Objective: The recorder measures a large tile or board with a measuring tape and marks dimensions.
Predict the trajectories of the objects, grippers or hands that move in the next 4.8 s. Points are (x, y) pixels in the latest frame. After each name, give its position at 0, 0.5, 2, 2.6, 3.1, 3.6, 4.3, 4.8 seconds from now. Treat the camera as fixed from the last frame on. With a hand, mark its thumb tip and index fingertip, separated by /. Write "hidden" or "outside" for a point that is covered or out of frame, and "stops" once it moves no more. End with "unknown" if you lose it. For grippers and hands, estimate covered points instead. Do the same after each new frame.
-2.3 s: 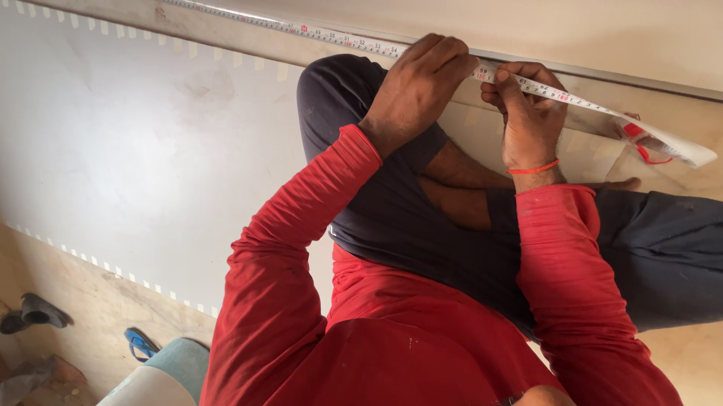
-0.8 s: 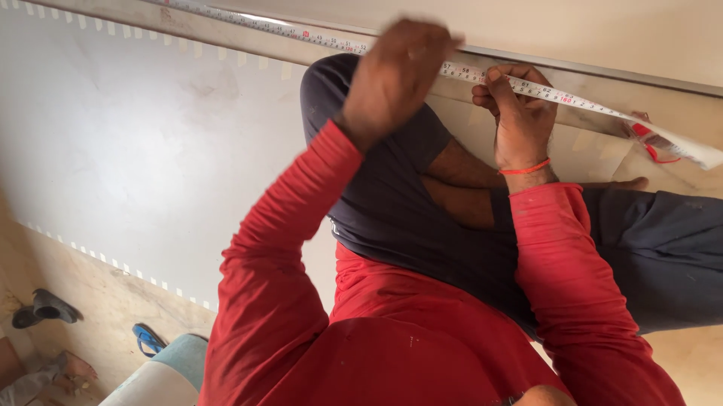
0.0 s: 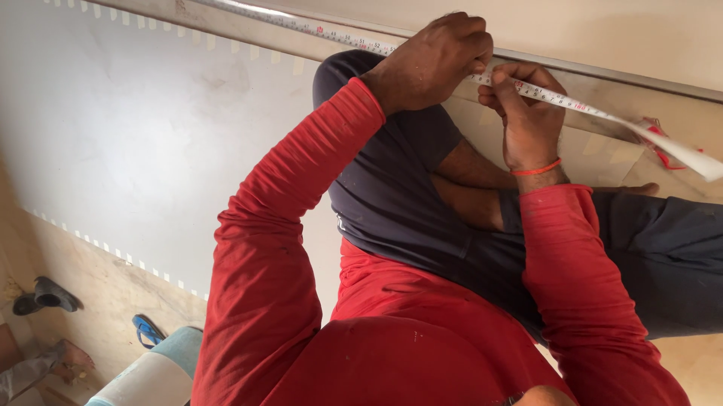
left hand: (486, 70)/(474, 63) (478, 65)/(471, 56) (445, 80)/(459, 64) (471, 72)/(457, 64) (464, 81)/(475, 57) (472, 71)/(459, 64) (460, 93)/(463, 79) (472, 92)/(482, 81)
right hand: (502, 73)/(502, 73) (497, 71)/(492, 76) (492, 74)/(489, 80) (498, 73)/(495, 77) (492, 74)/(488, 78) (494, 74)/(490, 80) (498, 73)/(494, 80) (498, 74)/(495, 85)

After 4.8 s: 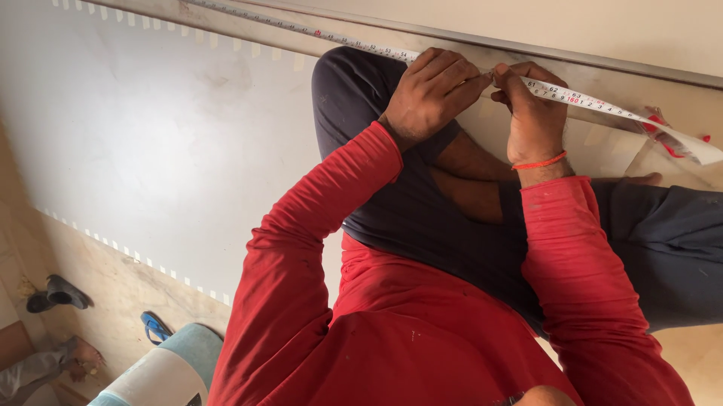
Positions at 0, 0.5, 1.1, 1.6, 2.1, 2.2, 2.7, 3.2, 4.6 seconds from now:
white measuring tape with red and clear case: (490, 74) (483, 75) (484, 78) (476, 75) (469, 79) (468, 79) (461, 75) (459, 76) (453, 72)
left hand: (475, 86)/(485, 74) (468, 92)/(469, 63) (456, 83)/(474, 69) (455, 89)/(459, 68) (433, 82)/(444, 71) (432, 81)/(447, 71) (427, 88)/(420, 65) (411, 78)/(427, 65) (403, 72)/(419, 60)

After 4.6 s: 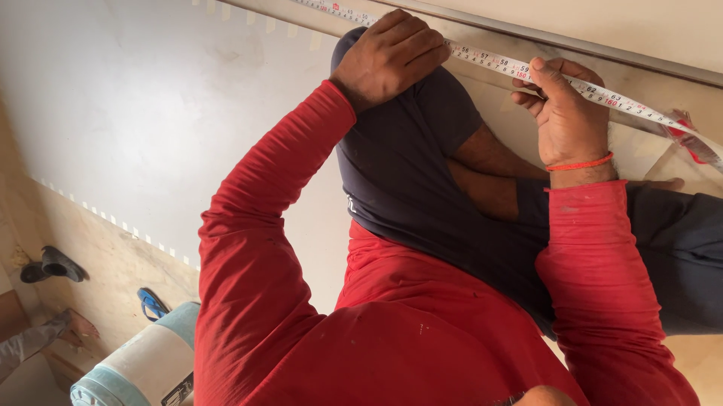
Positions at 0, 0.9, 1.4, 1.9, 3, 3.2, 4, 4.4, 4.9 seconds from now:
white measuring tape with red and clear case: (483, 59) (464, 51) (468, 56) (469, 62) (535, 93) (540, 97) (552, 100) (560, 107) (558, 111)
left hand: (430, 56)/(448, 43) (441, 58)/(455, 50) (445, 64)/(459, 41) (471, 52)/(461, 47) (534, 86)/(539, 74) (542, 87)/(538, 75) (545, 90)/(540, 82) (546, 94)/(540, 86) (540, 97)/(539, 89)
right hand: (540, 64)/(539, 71) (478, 54)/(475, 61) (476, 57)/(474, 66) (476, 63)/(475, 71) (481, 75)/(491, 74) (481, 73)/(505, 59) (596, 143)/(609, 136) (596, 133)/(603, 132) (602, 140)/(605, 143)

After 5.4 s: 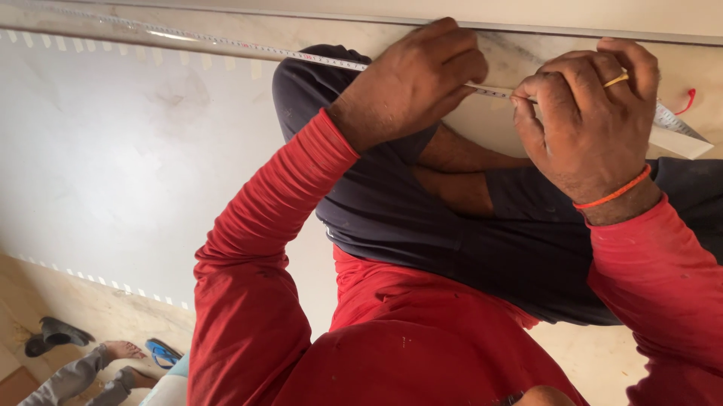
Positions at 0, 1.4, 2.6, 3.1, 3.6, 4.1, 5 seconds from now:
white measuring tape with red and clear case: (488, 90) (490, 103) (439, 99) (411, 106) (397, 112) (399, 111) (406, 111)
left hand: (468, 84)/(468, 78) (458, 105)/(476, 93) (423, 133)/(412, 117) (422, 115)/(424, 109) (430, 122)/(426, 117) (431, 120)/(434, 101) (434, 117)/(437, 113)
right hand: (538, 103)/(541, 106) (527, 104)/(546, 115) (521, 102)/(539, 105) (520, 119)/(536, 114) (433, 116)/(435, 110) (433, 109)/(448, 109) (452, 121)/(461, 106)

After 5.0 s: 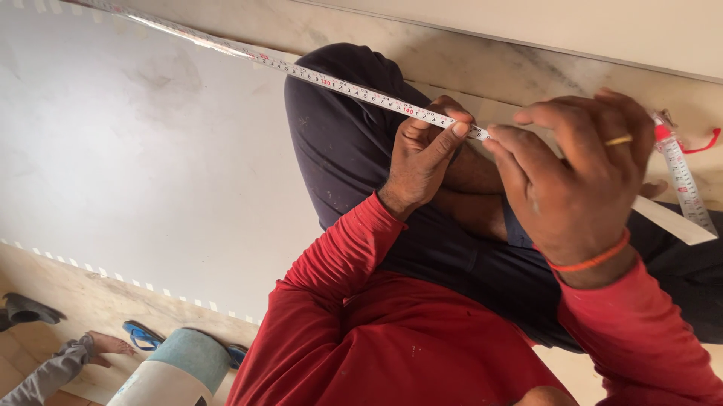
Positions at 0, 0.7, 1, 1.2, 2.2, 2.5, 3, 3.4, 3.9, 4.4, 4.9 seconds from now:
white measuring tape with red and clear case: (438, 118) (439, 116) (438, 118) (440, 115) (442, 114) (420, 110) (438, 110) (449, 108) (465, 92) (474, 90) (505, 91)
left hand: (463, 128)/(467, 124) (462, 126)/(467, 117) (459, 127)/(465, 117) (458, 124)/(462, 114) (463, 122)/(466, 114) (461, 119)/(465, 109) (470, 122)/(474, 109) (432, 103)/(433, 95) (440, 97)/(442, 86) (441, 96)/(442, 87) (439, 78)/(439, 73)
right hand: (490, 141)/(506, 129) (501, 143)/(539, 142) (525, 157)/(566, 142) (484, 139)/(504, 122) (524, 146)/(547, 123) (472, 128)/(485, 130) (551, 144)/(565, 147) outside (644, 161)/(656, 114) outside outside

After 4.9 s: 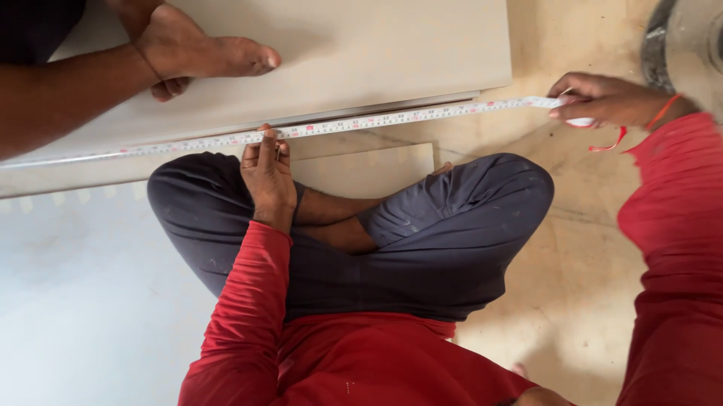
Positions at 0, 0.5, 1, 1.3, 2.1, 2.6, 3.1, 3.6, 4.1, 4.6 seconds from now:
white measuring tape with red and clear case: (316, 129) (314, 133) (307, 134) (294, 138) (245, 144) (239, 148) (237, 149) (224, 153) (206, 155) (194, 157)
left hand: (267, 133)/(266, 131) (272, 138)/(272, 137) (275, 138)/(274, 134) (276, 139)/(275, 133) (277, 139)/(277, 129) (277, 141)/(277, 132) (278, 141)/(277, 134) (260, 145)/(252, 133) (250, 145)/(246, 141) (241, 147)/(242, 143)
right hand: (555, 117)/(551, 110) (575, 89)/(577, 81) (534, 99)/(530, 82) (432, 129)/(429, 115) (300, 140)/(298, 123) (292, 134)/(293, 129) (293, 137)/(296, 135) (289, 138)/(303, 137) (263, 144)/(274, 142) (244, 142)/(257, 142)

